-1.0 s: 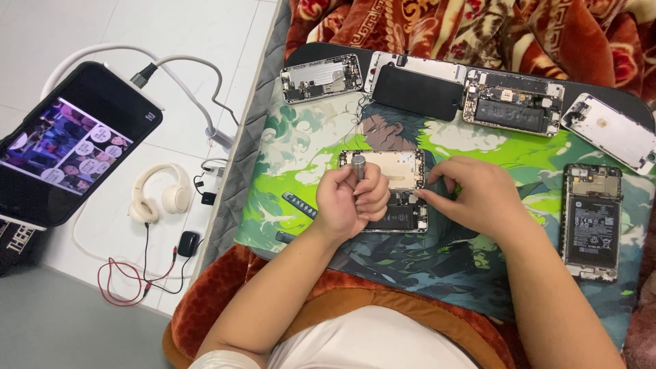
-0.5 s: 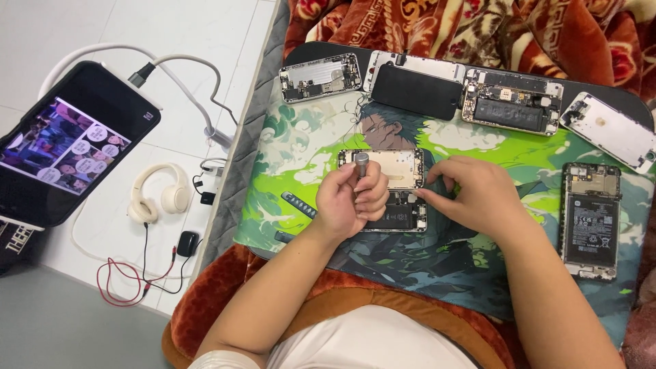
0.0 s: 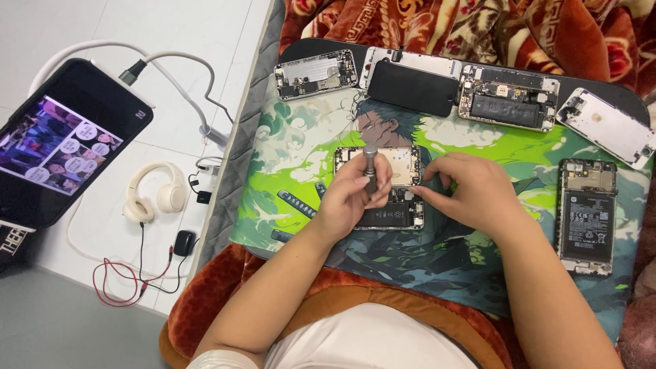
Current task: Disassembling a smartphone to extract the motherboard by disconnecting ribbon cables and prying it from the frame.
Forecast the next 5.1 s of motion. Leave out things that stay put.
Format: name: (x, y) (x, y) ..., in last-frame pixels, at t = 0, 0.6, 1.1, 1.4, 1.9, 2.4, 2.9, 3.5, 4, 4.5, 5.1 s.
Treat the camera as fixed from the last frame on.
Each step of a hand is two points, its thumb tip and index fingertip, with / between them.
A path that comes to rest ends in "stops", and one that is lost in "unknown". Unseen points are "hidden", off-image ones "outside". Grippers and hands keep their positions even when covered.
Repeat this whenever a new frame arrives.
silver precision screwdriver: (370, 170) (334, 142) (369, 174) (371, 174) (378, 182) hidden hidden (352, 171) (387, 177) (391, 178) (393, 180)
left hand: (371, 180)/(383, 180) (345, 154)/(315, 118) (379, 181)/(373, 154) (380, 180)/(374, 152) (384, 187)/(389, 162) (367, 199)/(390, 175) (384, 195)/(399, 170) (364, 179)/(337, 155) (392, 182)/(390, 159) (393, 182)/(396, 159) (394, 185)/(398, 164)
right hand: (423, 189)/(427, 181) (423, 190)/(428, 180) (422, 189)/(426, 180) (425, 189)/(429, 180) (424, 189)/(429, 180) (427, 189)/(430, 180) (427, 189)/(431, 180) (415, 185)/(408, 182) (430, 177)/(427, 174) (429, 182)/(427, 176) (429, 183)/(426, 177)

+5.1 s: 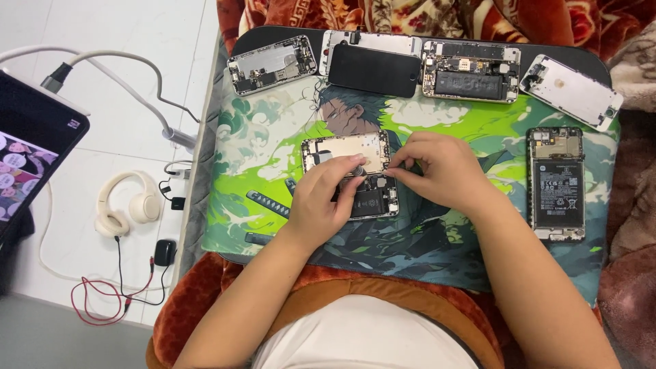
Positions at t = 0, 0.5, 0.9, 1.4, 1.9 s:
silver precision screwdriver: (358, 171) (353, 169) (350, 168) (345, 166) (357, 180)
left hand: (360, 176)/(361, 155) (366, 180)/(380, 165) (356, 196)/(386, 176) (351, 175)/(334, 149) (367, 184)/(357, 165)
right hand: (398, 169)/(394, 164) (398, 170)/(394, 164) (397, 171)/(394, 165) (386, 176)/(382, 172) (396, 164)/(392, 160)

